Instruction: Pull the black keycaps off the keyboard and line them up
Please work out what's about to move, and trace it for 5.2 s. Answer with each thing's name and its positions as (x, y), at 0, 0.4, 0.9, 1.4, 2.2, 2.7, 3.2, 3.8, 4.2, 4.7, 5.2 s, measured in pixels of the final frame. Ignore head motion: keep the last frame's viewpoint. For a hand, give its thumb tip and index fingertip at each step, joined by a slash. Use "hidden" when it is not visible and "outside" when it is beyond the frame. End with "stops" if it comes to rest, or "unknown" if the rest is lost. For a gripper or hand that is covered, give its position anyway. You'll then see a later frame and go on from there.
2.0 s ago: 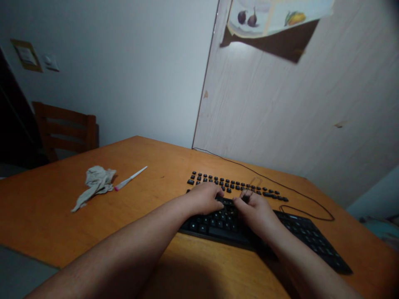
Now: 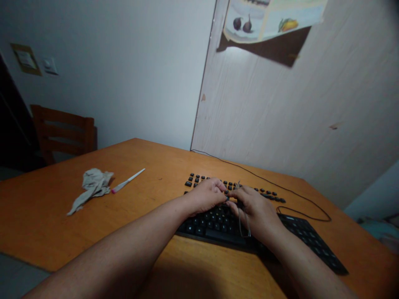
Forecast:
wire keycap puller with black handle: (241, 207) (250, 197) (246, 191) (243, 192) (242, 191) (280, 188) (287, 190) (262, 193) (252, 197) (242, 201) (242, 201)
black keycap: (227, 196) (237, 191) (234, 191) stops
left hand: (227, 200)/(227, 192) (218, 189)/(219, 186) (212, 184)/(215, 183) (212, 184)/(214, 184) (212, 184)/(214, 184) (211, 182)/(212, 182) (212, 177)/(210, 179) (223, 190)/(220, 193) (223, 197)/(221, 203) (225, 200)/(221, 204) (224, 200)/(222, 202)
right hand: (231, 204)/(228, 199) (241, 195)/(240, 191) (239, 194)/(237, 192) (237, 196)/(235, 196) (236, 196)/(234, 194) (267, 184)/(261, 187) (272, 186)/(271, 192) (254, 188)/(249, 199) (240, 196)/(247, 207) (232, 201)/(239, 208) (233, 201)/(237, 207)

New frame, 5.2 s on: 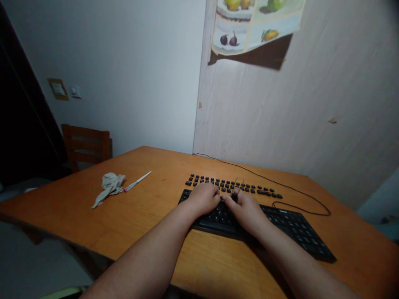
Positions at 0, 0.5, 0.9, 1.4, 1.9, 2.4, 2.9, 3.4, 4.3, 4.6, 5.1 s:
wire keycap puller with black handle: (234, 196) (239, 197) (238, 199) (247, 191) (250, 190) (252, 189) (244, 195) (244, 198) (245, 187) (247, 185) (250, 180)
black keycap: hidden hidden hidden hidden hidden hidden (229, 196) (229, 196) (236, 190) stops
left hand: (219, 197)/(219, 199) (222, 202)/(219, 199) (222, 202)/(219, 198) (221, 202)/(219, 198) (228, 208)/(228, 209) (230, 205)/(229, 208) (228, 195)/(228, 195) (226, 191)/(226, 189) (215, 189)/(216, 192) stops
right hand: (225, 196)/(230, 202) (232, 197)/(235, 202) (231, 199)/(234, 204) (236, 190)/(241, 196) (238, 186)/(237, 194) (243, 186)/(242, 192) (235, 200)/(229, 193) (235, 200)/(230, 196) (239, 195)/(238, 193) stops

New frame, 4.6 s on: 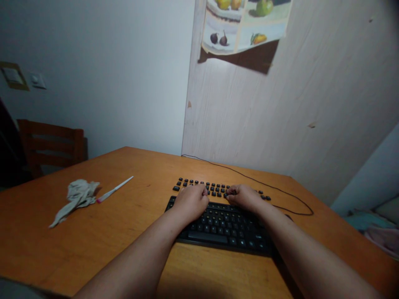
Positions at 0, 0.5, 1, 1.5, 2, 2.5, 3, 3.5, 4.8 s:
wire keycap puller with black handle: (237, 188) (241, 184) (244, 179) (260, 183) (240, 203) (235, 206) (239, 205) (251, 195) (245, 201)
left hand: (204, 196)/(206, 198) (205, 197)/(206, 199) (205, 197)/(206, 199) (206, 198)/(207, 200) (206, 199)/(207, 200) (206, 200)/(207, 202) (217, 210)/(213, 204) (218, 215)/(214, 204) (220, 207)/(220, 199)
right hand: (230, 198)/(228, 197) (229, 198)/(227, 197) (239, 180)/(237, 187) (253, 181)/(245, 187) (233, 207)/(233, 209) (230, 211)/(227, 214) (228, 204)/(231, 210) (238, 193)/(242, 203) (235, 199)/(230, 192)

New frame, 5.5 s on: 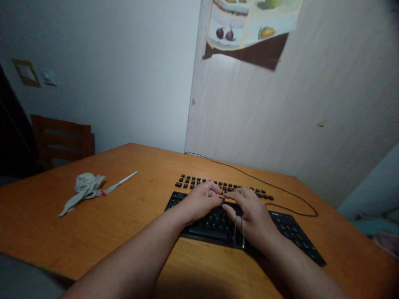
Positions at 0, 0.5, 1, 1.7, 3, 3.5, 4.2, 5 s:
wire keycap puller with black handle: (239, 212) (239, 212) (251, 194) (243, 190) (267, 181) (283, 182) (261, 192) (293, 184)
black keycap: (223, 199) (225, 202) (240, 192) (232, 194) stops
left hand: (221, 202)/(221, 194) (222, 203)/(223, 196) (208, 189)/(210, 190) (209, 190)/(210, 192) (209, 191)/(211, 194) (212, 194)/(212, 196) (215, 202)/(219, 198) (221, 211)/(226, 208)
right hand: (228, 208)/(224, 197) (230, 208)/(227, 203) (243, 194)/(242, 193) (236, 196)/(235, 196) (256, 181)/(253, 185) (271, 179)/(261, 183) (250, 194)/(246, 194) (281, 181)/(283, 186)

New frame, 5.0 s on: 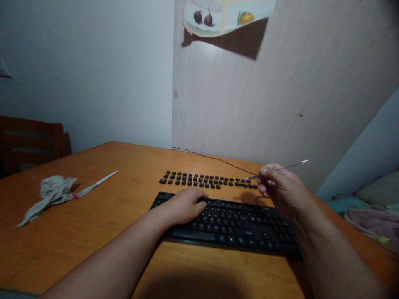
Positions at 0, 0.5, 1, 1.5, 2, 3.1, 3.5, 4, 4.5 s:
wire keycap puller with black handle: (271, 172) (238, 188) (235, 188) (231, 194) (226, 199) (234, 192) (237, 186) (233, 191) (228, 201)
left hand: (205, 204)/(211, 201) (202, 203)/(210, 202) (204, 202)/(208, 201) (204, 201)/(207, 199) (204, 201)/(207, 201) (204, 202)/(207, 200) (211, 202)/(214, 192) (213, 203)/(214, 196) (211, 199)/(209, 193)
right hand: (260, 170)/(262, 174) (227, 192)/(232, 199) (225, 190)/(231, 198) (222, 195)/(228, 203) (218, 200)/(221, 206) (224, 194)/(226, 193) (225, 185)/(231, 186) (219, 190)/(219, 196) (217, 200)/(214, 192)

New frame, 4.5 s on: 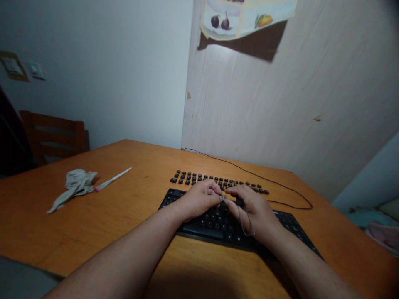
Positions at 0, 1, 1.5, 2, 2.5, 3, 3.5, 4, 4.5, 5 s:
wire keycap puller with black handle: (240, 204) (250, 189) (243, 190) (243, 190) (244, 190) (263, 189) (253, 198) (245, 203) (247, 203) (246, 206)
black keycap: (223, 198) (240, 188) (233, 190) stops
left hand: (222, 201)/(220, 195) (207, 191)/(209, 193) (206, 192)/(209, 193) (207, 192)/(209, 194) (207, 192)/(209, 194) (207, 194)/(208, 195) (207, 195)/(209, 196) (206, 196)/(209, 198) (219, 208)/(216, 202) (219, 211)/(216, 203)
right hand: (229, 202)/(225, 194) (243, 190)/(241, 189) (237, 192)/(235, 191) (237, 192)/(235, 190) (237, 191)/(237, 189) (251, 189)/(255, 197) (237, 197)/(245, 208) (232, 203)/(238, 211) (236, 204)/(242, 211) (237, 206)/(242, 213)

